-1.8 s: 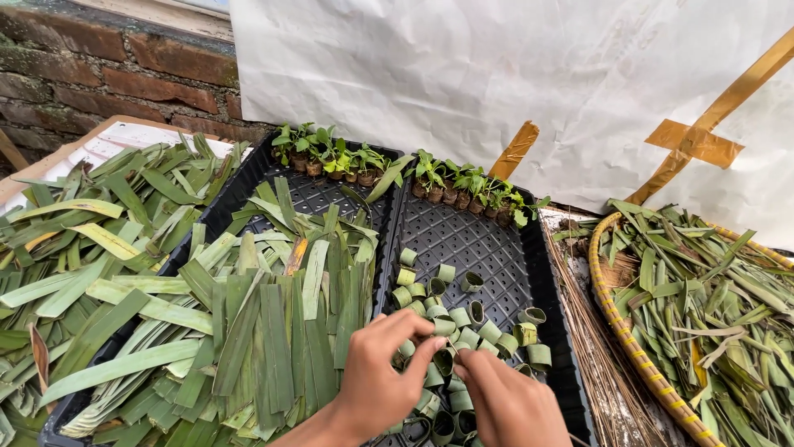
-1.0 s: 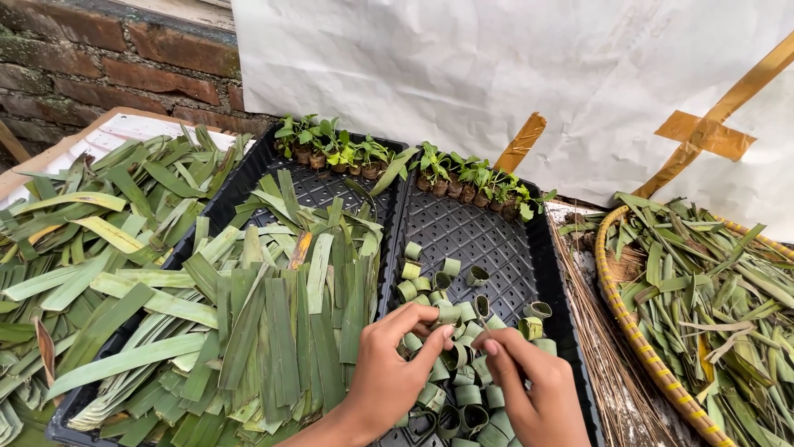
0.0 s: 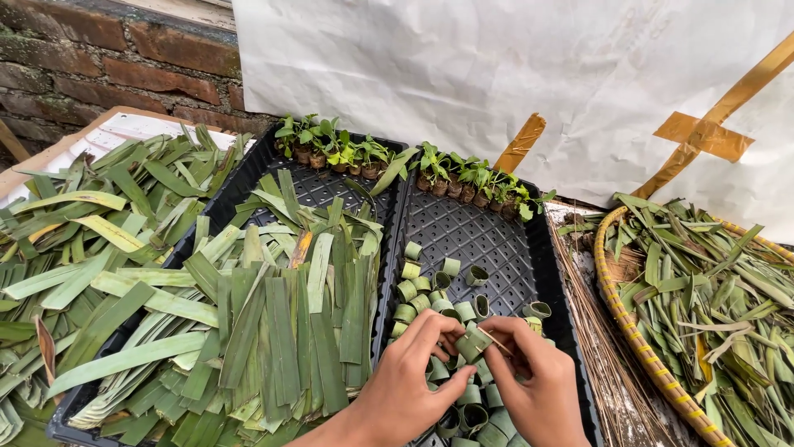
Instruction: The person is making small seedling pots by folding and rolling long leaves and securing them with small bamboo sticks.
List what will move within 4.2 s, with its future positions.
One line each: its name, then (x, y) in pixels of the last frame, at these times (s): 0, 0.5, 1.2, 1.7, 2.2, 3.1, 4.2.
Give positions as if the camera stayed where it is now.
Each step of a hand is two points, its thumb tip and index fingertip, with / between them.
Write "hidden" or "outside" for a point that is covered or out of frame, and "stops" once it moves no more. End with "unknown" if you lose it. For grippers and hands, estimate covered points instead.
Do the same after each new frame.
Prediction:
thin bamboo stick: (499, 344) (499, 333) (496, 329) (489, 350) (505, 362) (536, 386) (536, 386)
green leaf strip: (328, 361) (328, 361) (328, 361) (328, 361) (328, 361) (345, 335) (347, 357)
left hand: (473, 369)/(465, 338) (463, 360)/(462, 329) (458, 368)/(455, 327) (453, 357)/(450, 336) (416, 333)/(422, 332) (280, 372)/(300, 338) (279, 356)/(279, 337)
right hand: (490, 347)/(483, 331) (481, 346)/(478, 333) (477, 355)/(471, 328) (492, 356)/(501, 364) (475, 355)/(476, 344) (334, 326)/(347, 338) (299, 332)/(310, 308)

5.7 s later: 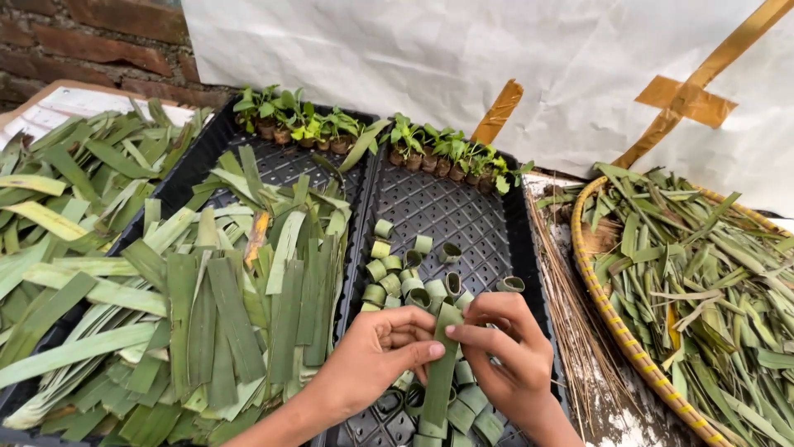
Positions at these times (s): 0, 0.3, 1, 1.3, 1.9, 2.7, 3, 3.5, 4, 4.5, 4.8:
thin bamboo stick: (533, 374) (533, 374) hidden hidden hidden hidden hidden (492, 339) (501, 354) (496, 362) (493, 366)
green leaf strip: (442, 360) (446, 328) (432, 320) (428, 320) (453, 314) (439, 314) (429, 314) (422, 304) (432, 310) (433, 315) (433, 320)
left hand: (445, 347)/(451, 339) (441, 334)/(439, 336) (424, 313)/(434, 298) (420, 316)/(429, 299) (430, 324)/(438, 321) (433, 326)/(434, 322) (426, 321)/(433, 319) (418, 312)/(422, 312) (424, 325)/(424, 317) (422, 331)/(424, 338) (424, 335)/(425, 344)
right hand: (460, 329)/(452, 330) (465, 330)/(455, 300) (424, 351)/(428, 317) (429, 352)/(430, 327) (451, 326)/(465, 336) (458, 314)/(460, 326) (461, 335)/(471, 332) (454, 333)/(439, 319) (450, 338)/(443, 329) (447, 339)/(439, 333) (443, 342)/(439, 342)

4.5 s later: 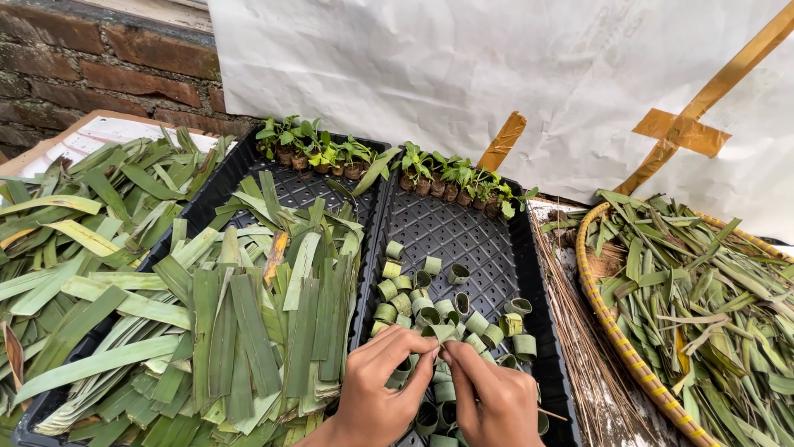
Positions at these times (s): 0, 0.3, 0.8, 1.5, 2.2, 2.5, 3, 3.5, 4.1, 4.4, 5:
left hand: (431, 348)/(432, 355) (433, 352)/(434, 360) (433, 340)/(434, 336) (430, 336)/(438, 337) (425, 332)/(436, 341) (425, 330)/(431, 337) (425, 332)/(432, 341) (424, 332)/(431, 341) (424, 335)/(432, 346) (430, 333)/(435, 343) (429, 335)/(439, 338)

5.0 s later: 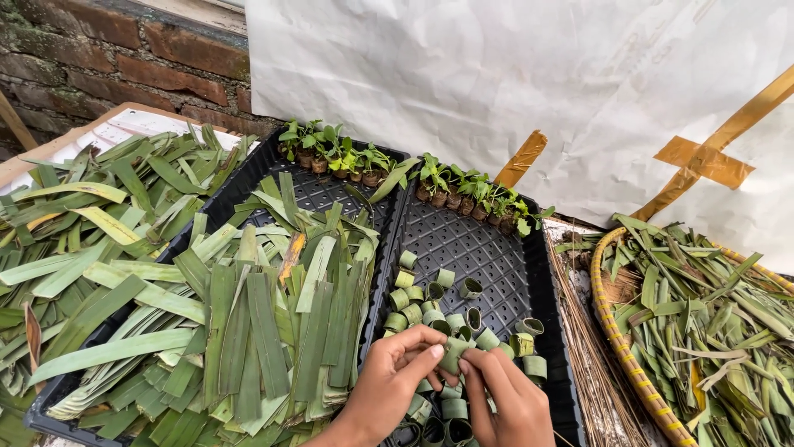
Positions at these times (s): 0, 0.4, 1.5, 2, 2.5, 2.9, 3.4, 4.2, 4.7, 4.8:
thin bamboo stick: (514, 401) (514, 393) (506, 380) (476, 363) (485, 366) (501, 348) (497, 345) (474, 363) (467, 387) (466, 386)
green leaf strip: (454, 355) (453, 349) (444, 340) (449, 339) (450, 341) (459, 355) (468, 359) (448, 340) (443, 337) (442, 336)
left hand: (445, 350)/(456, 353) (448, 359)/(450, 354) (439, 345)/(434, 350) (448, 352)/(451, 351) (448, 349)/(454, 349) (455, 357)/(462, 361) (459, 365)/(463, 367) (443, 347)/(448, 352) (441, 349)/(446, 330) (429, 349)/(447, 336)
right hand: (467, 366)/(463, 363) (463, 363)/(462, 363) (459, 370)/(467, 374) (476, 366)/(466, 383) (487, 361)/(480, 367) (474, 367)/(465, 347) (481, 365)/(479, 360) (466, 369)/(456, 361) (461, 389)/(467, 387) (458, 389)/(465, 385)

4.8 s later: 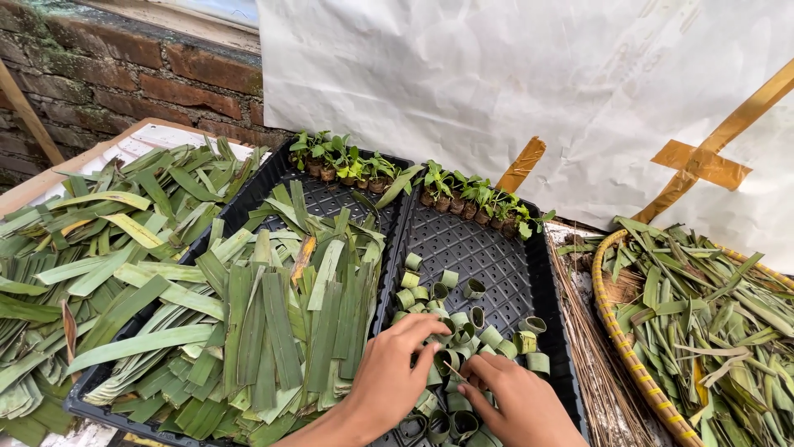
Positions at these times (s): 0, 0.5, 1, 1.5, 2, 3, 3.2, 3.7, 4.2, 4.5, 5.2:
broad green leaf strip: (280, 329) (280, 329) (280, 329) (271, 329) (311, 311) (282, 334) (273, 340) (272, 345) (304, 342) (309, 334) (433, 379)
left hand: (432, 344)/(449, 332) (439, 353)/(459, 345) (290, 371)/(298, 347) (244, 372)/(263, 339) (217, 374)/(255, 342) (226, 356)/(251, 318) (277, 342)/(270, 324) (285, 330)/(292, 334) (221, 337)/(253, 290) (324, 339)/(321, 350) (439, 359)/(442, 367)
right hand: (461, 385)/(468, 382) (458, 378)/(464, 371) (411, 374)/(410, 365) (273, 360)/(300, 336) (325, 305)/(349, 303) (299, 350)/(317, 362) (296, 359)/(307, 374) (305, 353)/(308, 357) (308, 376)/(336, 369) (322, 362)/(334, 374) (442, 369)/(445, 361)

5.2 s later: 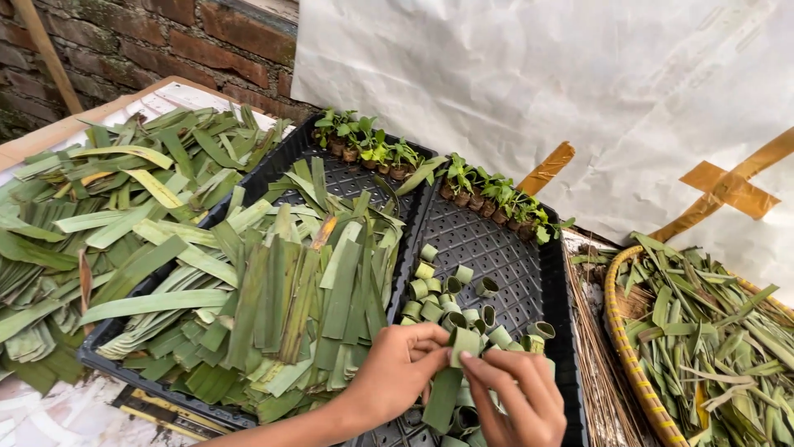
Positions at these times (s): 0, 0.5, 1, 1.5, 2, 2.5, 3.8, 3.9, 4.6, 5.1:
broad green leaf strip: (452, 371) (456, 356) (453, 354) (456, 340) (468, 348) (480, 343) (461, 332) (461, 332) (468, 342) (460, 353)
left hand: (453, 352)/(456, 360) (456, 342)/(470, 335) (452, 341)/(463, 343) (450, 333)/(461, 327) (458, 343)/(470, 345) (464, 352)/(469, 345) (455, 340)/(461, 336) (457, 342)/(461, 337) (458, 347)/(460, 344) (456, 344)/(463, 355)
right hand: (460, 363)/(465, 355) (483, 357)/(473, 338) (467, 355)/(470, 337) (450, 361)/(462, 338) (468, 356)/(481, 367) (475, 356)/(490, 371) (476, 361)/(471, 354) (477, 361)/(472, 353) (480, 360)/(476, 366) (476, 362)/(474, 371)

